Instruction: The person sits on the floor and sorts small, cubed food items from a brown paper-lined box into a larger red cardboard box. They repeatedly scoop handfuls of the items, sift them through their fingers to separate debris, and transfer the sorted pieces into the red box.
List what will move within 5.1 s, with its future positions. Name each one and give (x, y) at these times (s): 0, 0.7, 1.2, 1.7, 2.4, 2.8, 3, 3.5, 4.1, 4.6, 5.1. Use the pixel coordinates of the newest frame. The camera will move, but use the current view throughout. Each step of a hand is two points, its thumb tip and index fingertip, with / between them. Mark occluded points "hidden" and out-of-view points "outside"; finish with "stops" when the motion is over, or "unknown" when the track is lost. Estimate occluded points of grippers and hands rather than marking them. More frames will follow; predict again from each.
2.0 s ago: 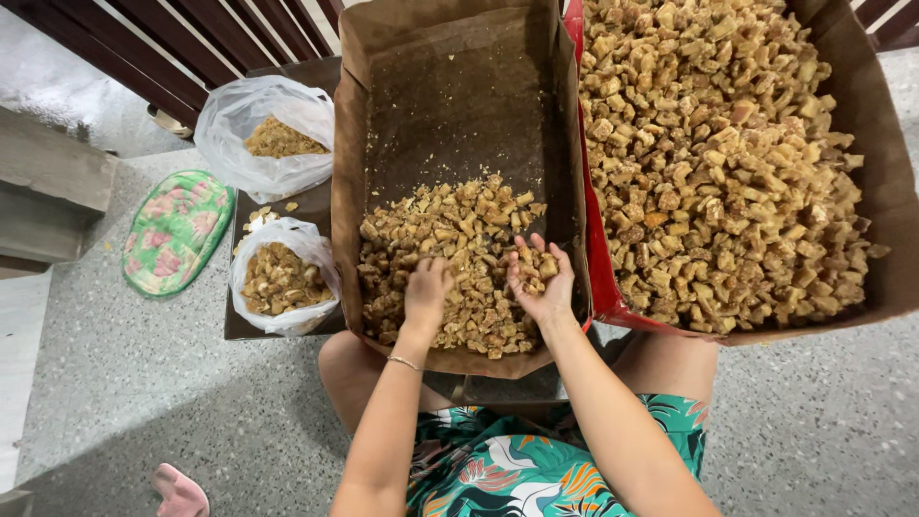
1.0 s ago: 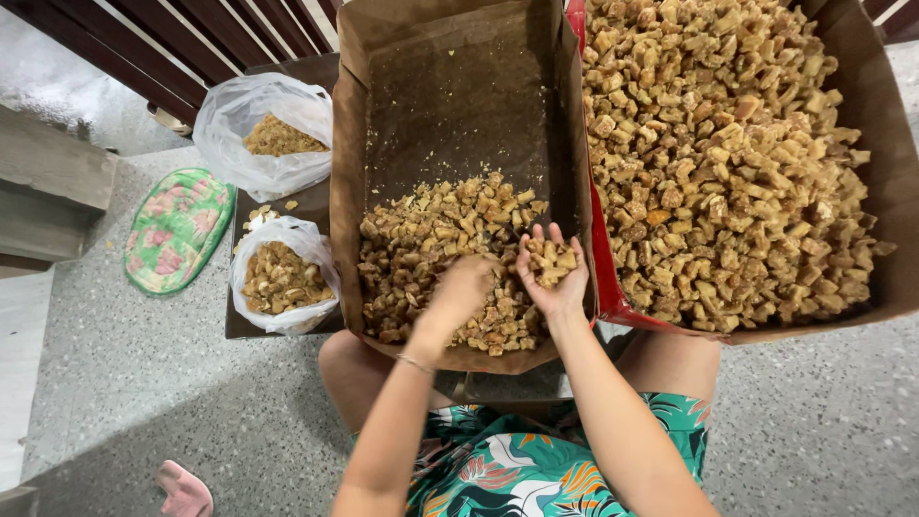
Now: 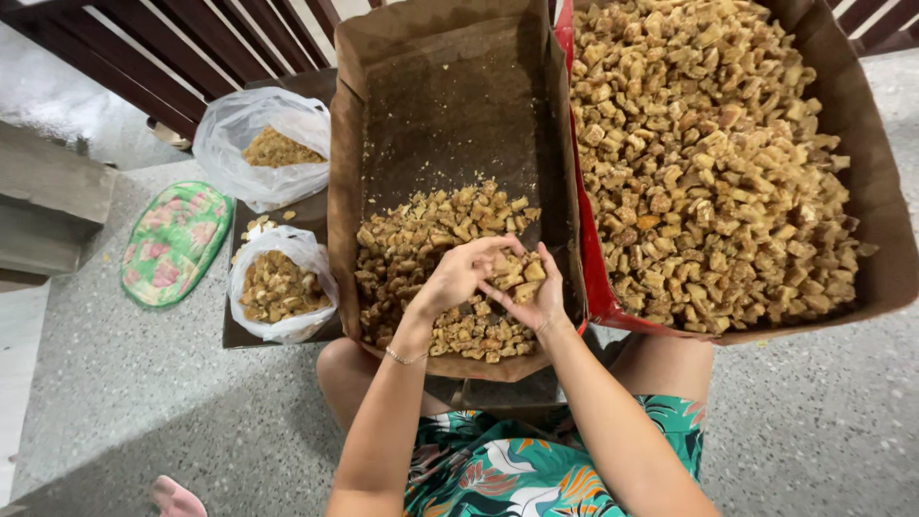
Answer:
handful of golden fried cubes: (517, 273) (519, 271) (514, 271) (516, 274) (531, 265) (712, 142) (715, 160) hidden hidden hidden hidden
left hand: (486, 266)/(512, 241) (419, 300)/(421, 289) (460, 267)/(474, 264) (506, 249)/(512, 240) (414, 305)/(406, 292) (411, 305)/(408, 290) (412, 305)/(407, 292) (411, 303)/(407, 289) (464, 199)/(464, 179) (499, 244)/(486, 212) (480, 254)/(471, 231)
right hand: (542, 243)/(504, 237) (540, 245)/(515, 237) (537, 248)/(504, 235) (538, 245)/(500, 244) (553, 238)/(526, 225) (767, 89)/(719, 98) (786, 115)/(806, 107) (675, 159)/(711, 123) (690, 194)/(705, 167) (541, 212)/(537, 206) (533, 242)/(526, 239)

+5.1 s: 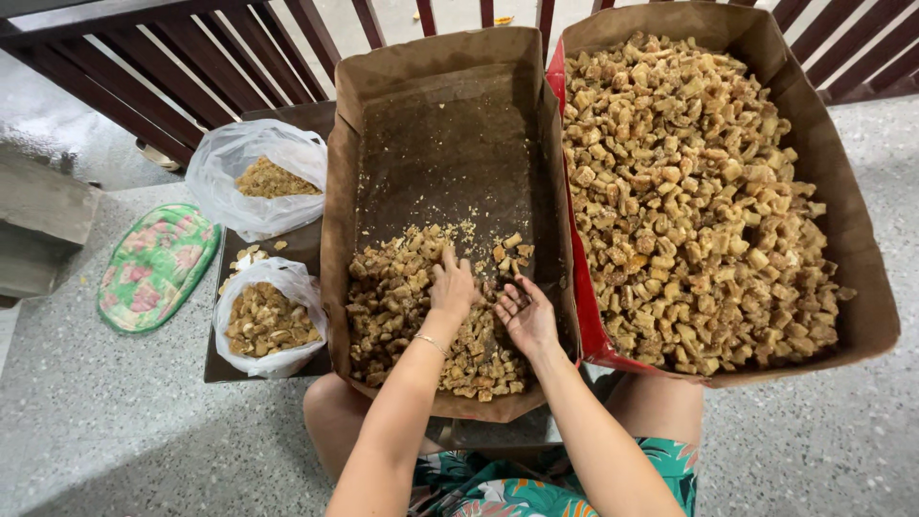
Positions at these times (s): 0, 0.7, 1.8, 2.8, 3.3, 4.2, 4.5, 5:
handful of golden fried cubes: hidden (514, 301) (509, 312) (504, 320) (509, 314) (524, 303) stops
left hand: (474, 292)/(465, 269) (514, 269)/(522, 255) (499, 292)/(501, 278) (527, 274)/(536, 244) (507, 254)/(516, 236) (491, 253)/(499, 247) (473, 279)/(468, 273) (456, 333)/(460, 303)
right hand: (527, 282)/(519, 278) (546, 272)/(511, 264) (509, 286)/(498, 282) (505, 293)/(497, 297) (519, 289)/(509, 291) (544, 283)/(529, 276) (547, 279)/(530, 272) (552, 282)/(533, 271)

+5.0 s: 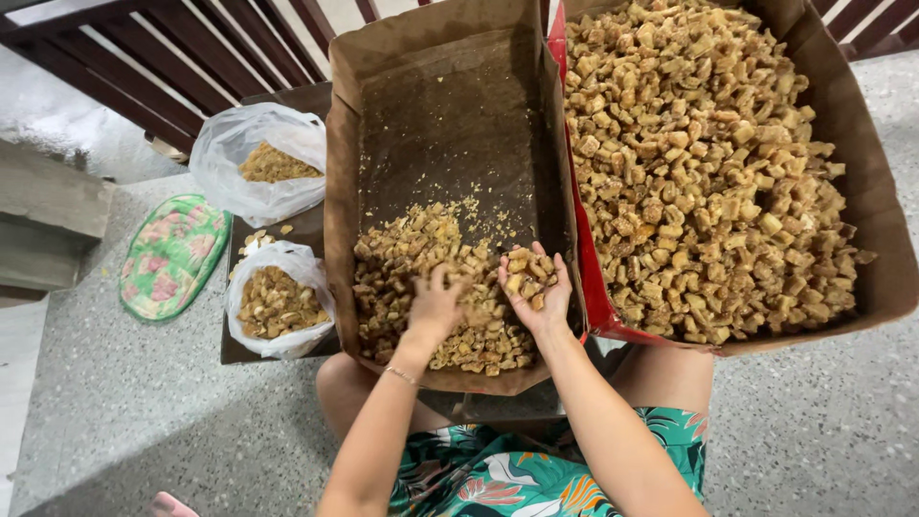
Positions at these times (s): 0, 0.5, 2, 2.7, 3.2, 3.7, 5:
handful of golden fried cubes: (530, 276) (522, 275) (725, 222) hidden hidden hidden hidden
left hand: (460, 310)/(463, 280) (472, 259)/(480, 256) (461, 287)/(457, 281) (460, 266)/(456, 257) (452, 254)/(451, 246) (311, 247)/(313, 244) (493, 270)/(491, 253)
right hand: (556, 255)/(537, 244) (553, 255)/(525, 240) (758, 176)/(758, 165) (580, 234)/(581, 219) (639, 199)/(641, 183) (511, 268)/(510, 242) (552, 251)/(544, 245)

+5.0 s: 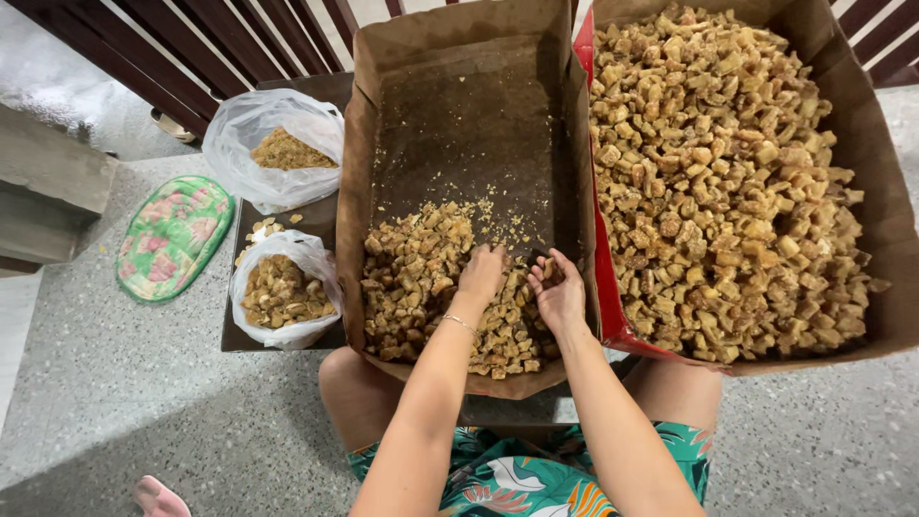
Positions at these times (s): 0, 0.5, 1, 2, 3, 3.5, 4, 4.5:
handful of golden fried cubes: (550, 273) (536, 273) (543, 274) (528, 277) (532, 282) (526, 279) (529, 288) (531, 278)
left hand: (502, 273)/(500, 256) (472, 221)/(478, 203) (437, 284)/(441, 280) (431, 254)/(429, 237) (469, 237)/(450, 202) (453, 235)/(462, 252) (535, 264)/(538, 257) (428, 247)/(431, 238)
right hand: (562, 258)/(554, 251) (558, 247)/(536, 253) (564, 253)/(546, 251) (550, 254)/(529, 256) (547, 261)/(536, 262) (550, 254)/(527, 250) (556, 252)/(513, 250) (557, 252)/(530, 246)

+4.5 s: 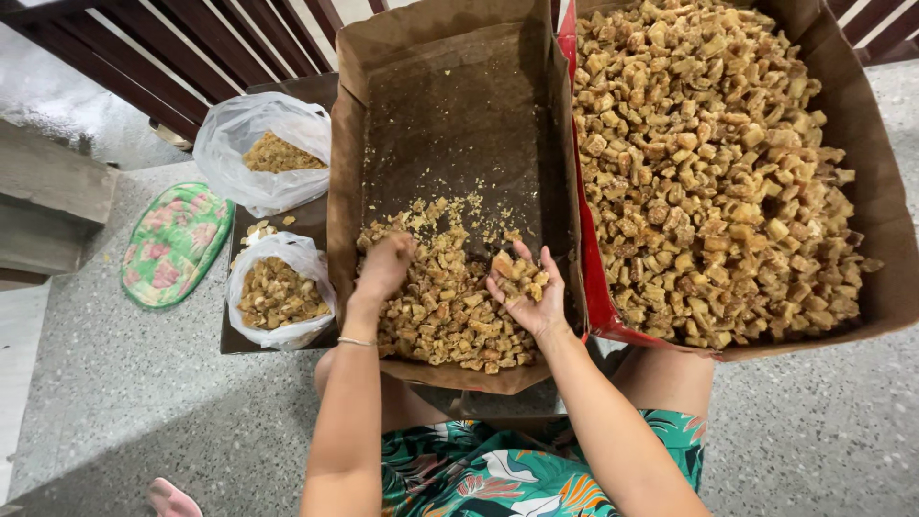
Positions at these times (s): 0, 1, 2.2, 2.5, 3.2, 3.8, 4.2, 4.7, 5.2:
handful of golden fried cubes: (521, 276) (513, 281) (512, 282) (513, 279) (510, 286) (545, 271) (550, 269) (527, 290) (524, 294)
left hand: (418, 249)/(421, 240) (474, 259)/(487, 260) (235, 222)/(232, 223) (376, 222)/(393, 215) (509, 248)/(522, 240) (424, 324)/(415, 305) (514, 276)/(504, 251) (491, 273)/(491, 264) (478, 272)/(477, 260)
right hand: (547, 248)/(520, 244) (564, 247)/(502, 239) (553, 250)/(506, 242) (556, 248)/(507, 241) (533, 257)/(499, 253) (567, 239)/(552, 242) (571, 237)/(548, 231) (544, 265)/(522, 255) (543, 268)/(526, 262)

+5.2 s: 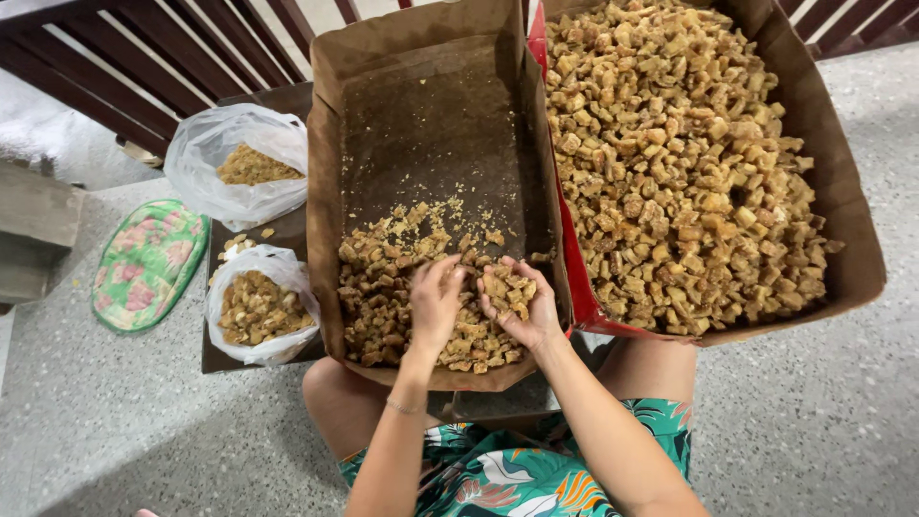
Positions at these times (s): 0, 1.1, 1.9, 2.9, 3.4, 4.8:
left hand: (461, 272)/(459, 260) (467, 321)/(459, 303) (454, 328)/(454, 304) (381, 279)/(385, 266) (410, 301)/(405, 272) (457, 304)/(436, 266)
right hand: (525, 265)/(507, 260) (532, 241)/(526, 239) (524, 266)/(506, 274) (506, 266)/(492, 266) (497, 271)/(484, 258) (508, 266)/(496, 262)

